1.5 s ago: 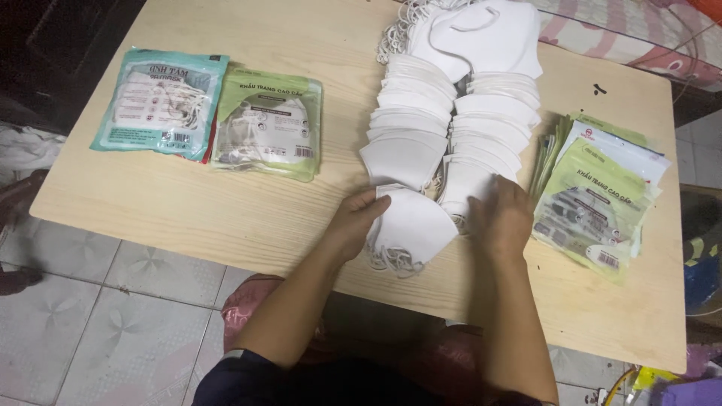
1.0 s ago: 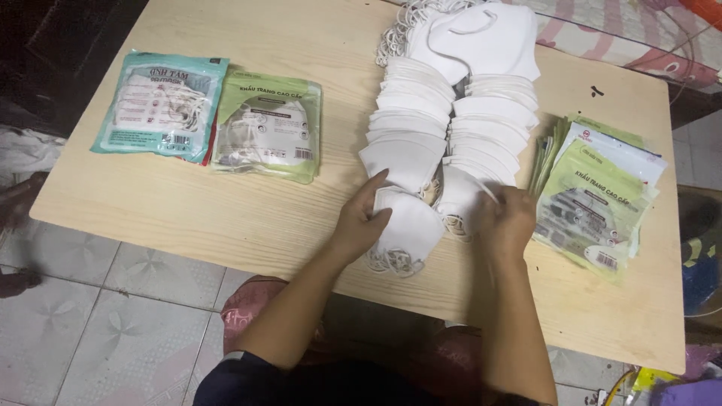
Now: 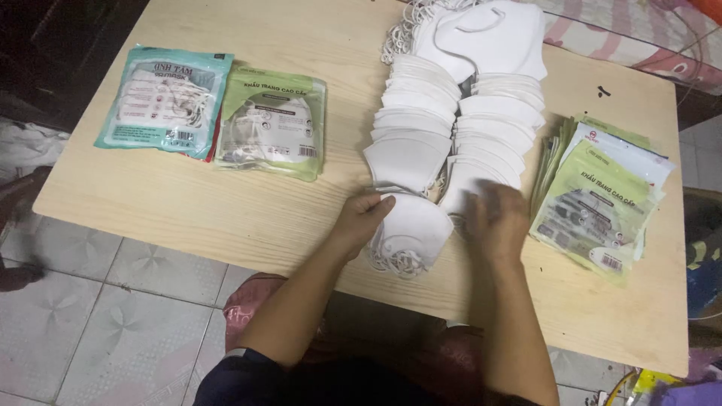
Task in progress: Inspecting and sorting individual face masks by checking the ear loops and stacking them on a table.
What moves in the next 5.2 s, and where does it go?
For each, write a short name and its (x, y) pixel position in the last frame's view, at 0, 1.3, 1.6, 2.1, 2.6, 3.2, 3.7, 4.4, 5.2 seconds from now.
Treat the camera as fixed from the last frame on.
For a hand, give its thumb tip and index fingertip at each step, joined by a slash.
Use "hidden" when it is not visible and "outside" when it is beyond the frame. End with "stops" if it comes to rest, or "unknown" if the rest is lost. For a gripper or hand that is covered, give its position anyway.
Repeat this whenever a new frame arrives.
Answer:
stack of white face masks: (411, 231) (402, 222) (394, 233) (404, 229) (404, 225) (388, 225) (402, 225) (404, 225) (390, 226)
white face mask: (467, 189) (463, 212) (426, 226) (420, 218) hidden hidden hidden hidden hidden
white face mask: hidden hidden hidden (472, 182) (467, 192) (433, 216) (408, 216) hidden hidden
white face mask: hidden hidden hidden hidden hidden hidden (475, 188) (471, 184) (431, 216)
left hand: (392, 199)/(397, 206) (383, 194)/(394, 198) (391, 197)/(404, 202) (389, 194)/(400, 195) (378, 190)/(390, 194) (379, 187)/(393, 191) (380, 188)/(394, 189) (379, 191)/(391, 185) (375, 187)/(388, 182)
right hand: (477, 192)/(485, 180) (501, 195)/(504, 196) (454, 208)/(457, 206) (473, 199)/(475, 199) (479, 204)/(496, 196) (436, 210)/(446, 209) (406, 214)/(417, 214) (485, 198)/(505, 184) (454, 208)/(457, 205)

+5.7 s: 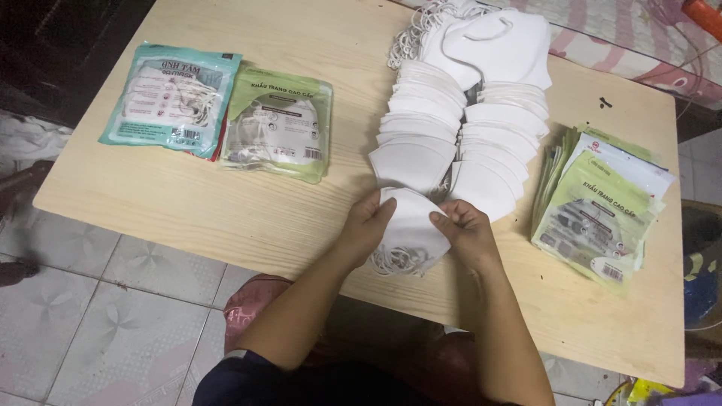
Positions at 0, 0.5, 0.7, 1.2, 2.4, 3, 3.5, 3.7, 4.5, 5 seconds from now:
white face mask: hidden hidden hidden hidden (477, 186) (491, 190) (417, 222) hidden hidden hidden
small bunch of white face masks: hidden hidden hidden hidden hidden hidden hidden (484, 181) (493, 190) (428, 218)
left hand: (392, 199)/(401, 194) (390, 198)/(400, 193) (390, 198)/(401, 193) (388, 198)/(397, 192) (390, 202)/(397, 200) (393, 213)/(404, 202) (389, 196)/(391, 213) (389, 198)/(396, 211) (388, 200)/(399, 189) (390, 195)/(407, 204)
right hand: (433, 216)/(438, 213) (486, 208)/(514, 185) (487, 207)/(516, 181) (494, 195)/(501, 196) (479, 209)/(511, 181) (523, 197)/(533, 198) (446, 211)/(448, 213) (485, 195)/(497, 190) (518, 194)/(524, 197) (458, 204)/(460, 205)

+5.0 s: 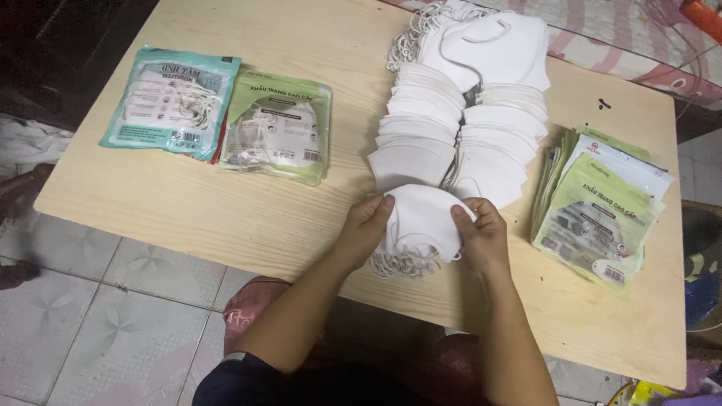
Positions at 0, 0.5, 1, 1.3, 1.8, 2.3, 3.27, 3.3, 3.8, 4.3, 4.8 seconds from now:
stack of white face masks: (402, 239) (402, 251) (400, 253) (467, 203) (474, 193) (467, 201) hidden hidden hidden hidden hidden
small bunch of white face masks: (426, 220) (403, 207) (377, 187) (379, 188) (408, 221) (407, 224) (403, 234) (403, 234) (413, 231) (414, 230) (403, 222)
white face mask: hidden hidden hidden hidden hidden (475, 188) (424, 237) (423, 237) hidden hidden hidden
left hand: (388, 197)/(405, 205) (367, 180)/(383, 179) (338, 171)/(348, 166) (337, 174)/(349, 168) (382, 197)/(393, 196) (386, 202)/(399, 207) (396, 206)/(409, 209) (396, 206)/(409, 210) (393, 208)/(403, 208) (396, 205)/(406, 209) (380, 204)/(389, 215)
right hand: (456, 206)/(459, 207) (441, 212)/(449, 207) (403, 244)/(415, 222) (479, 208)/(504, 190) (483, 201)/(504, 180) (494, 197)/(506, 195) (434, 223)/(437, 220) (434, 223)/(436, 220) (475, 196)/(498, 182) (491, 200)/(505, 191) (508, 202)/(519, 199)

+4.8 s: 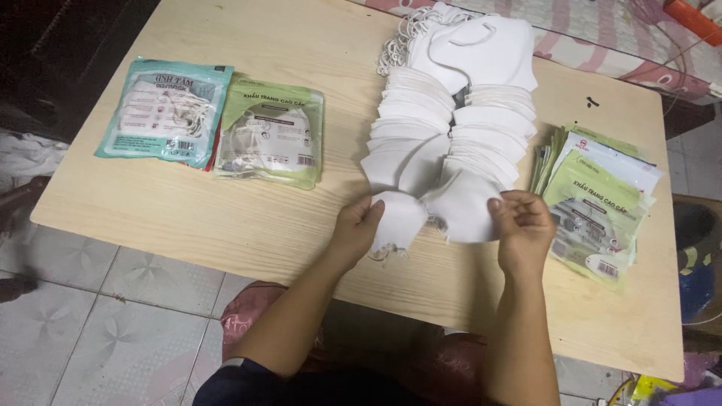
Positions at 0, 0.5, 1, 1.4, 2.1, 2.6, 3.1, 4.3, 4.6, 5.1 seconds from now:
small bunch of white face masks: (397, 222) (391, 232) (403, 238) (391, 229) (407, 230) (404, 229) (393, 221) (392, 234) (403, 236) (408, 233)
white face mask: (465, 208) (421, 238) (413, 239) (433, 237) hidden hidden hidden hidden hidden hidden
white face mask: hidden hidden hidden hidden (458, 189) (460, 190) (461, 220) (420, 240) (415, 240) hidden
left hand: (373, 205)/(383, 216) (387, 203)/(401, 205) (395, 213)/(405, 214) (387, 207)/(396, 206) (390, 208)/(400, 207) (388, 206)/(399, 207) (376, 201)/(385, 201) (392, 207)/(400, 203) (397, 212)/(402, 205) (393, 211)/(395, 205)
right hand: (498, 199)/(509, 196) (436, 219)/(438, 211) (428, 222)/(430, 214) (454, 215)/(457, 211) (469, 194)/(485, 180) (477, 193)/(489, 192) (490, 211)/(502, 202) (431, 222)/(432, 219) (422, 223)/(425, 220) (466, 198)/(481, 184)

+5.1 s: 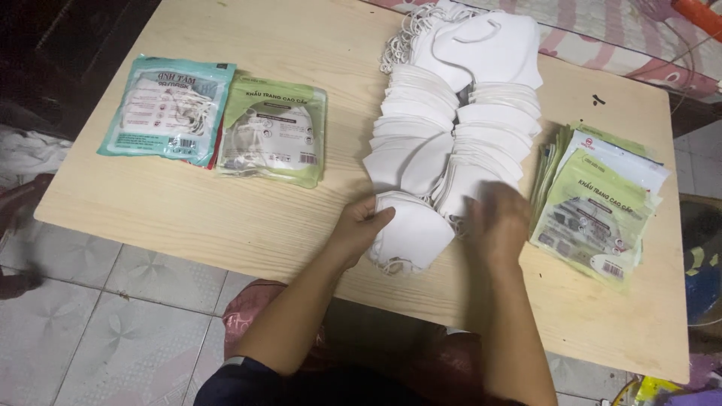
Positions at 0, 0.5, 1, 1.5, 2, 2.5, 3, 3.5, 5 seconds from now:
small bunch of white face masks: (411, 231) (405, 229) (394, 232) (409, 267) (408, 257) (394, 237) (411, 239) (419, 235) (412, 228)
white face mask: (467, 192) (470, 193) (427, 239) hidden hidden hidden hidden hidden hidden
white face mask: (425, 164) (425, 164) (425, 164) (419, 168) (445, 123) (433, 242) (425, 242) hidden hidden
left hand: (395, 209)/(397, 203) (389, 208)/(394, 202) (396, 209)/(402, 204) (412, 252)/(408, 243) (403, 239)/(395, 247) (403, 211)/(408, 211) (409, 221)/(412, 213) (408, 228)/(390, 173) (402, 208)/(406, 206)
right hand: (469, 196)/(485, 182) (492, 197)/(500, 190) (440, 226)/(441, 220) (433, 175)/(426, 154) (469, 120)/(473, 118) (442, 227)/(446, 223) (430, 222)/(446, 208) (420, 230)/(432, 210) (436, 212)/(439, 210)

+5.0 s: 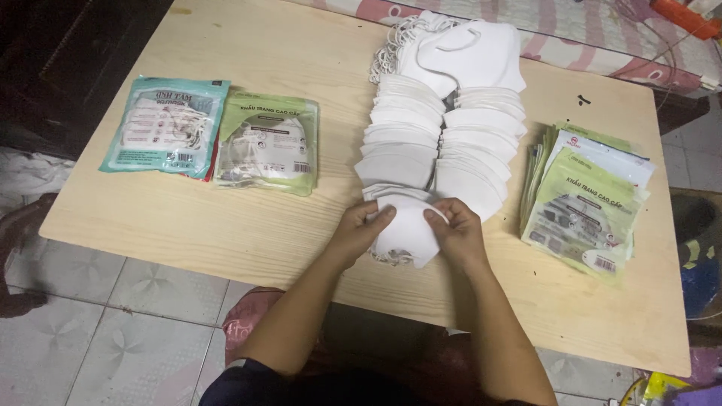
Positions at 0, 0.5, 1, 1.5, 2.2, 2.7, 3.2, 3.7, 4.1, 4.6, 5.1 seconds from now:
small bunch of white face masks: (404, 228) (404, 215) (401, 205) (391, 209) (402, 231) (388, 226) (400, 226) (405, 228) (404, 225) (399, 220) (391, 218)
white face mask: (465, 189) (461, 191) (461, 194) (448, 220) (413, 230) (422, 231) (416, 228) (412, 227) hidden hidden hidden
white face mask: hidden hidden hidden hidden hidden hidden hidden (464, 186) (464, 186) (459, 192) (450, 220)
left hand: (393, 208)/(397, 207) (379, 195)/(385, 194) (384, 189)/(388, 185) (369, 195)/(383, 200) (385, 205)/(399, 202) (383, 201)/(397, 200) (380, 201)/(394, 200) (382, 201)/(396, 199) (376, 202)/(389, 197) (368, 195)/(381, 192) (372, 196)/(385, 194)
right hand: (426, 212)/(430, 210) (469, 207)/(493, 183) (481, 197)/(489, 195) (478, 209)/(485, 202) (439, 215)/(443, 210) (450, 214)/(452, 212) (445, 214)/(448, 213) (438, 213)/(441, 213) (457, 204)/(456, 202) (477, 200)/(489, 194) (485, 209)/(488, 203)

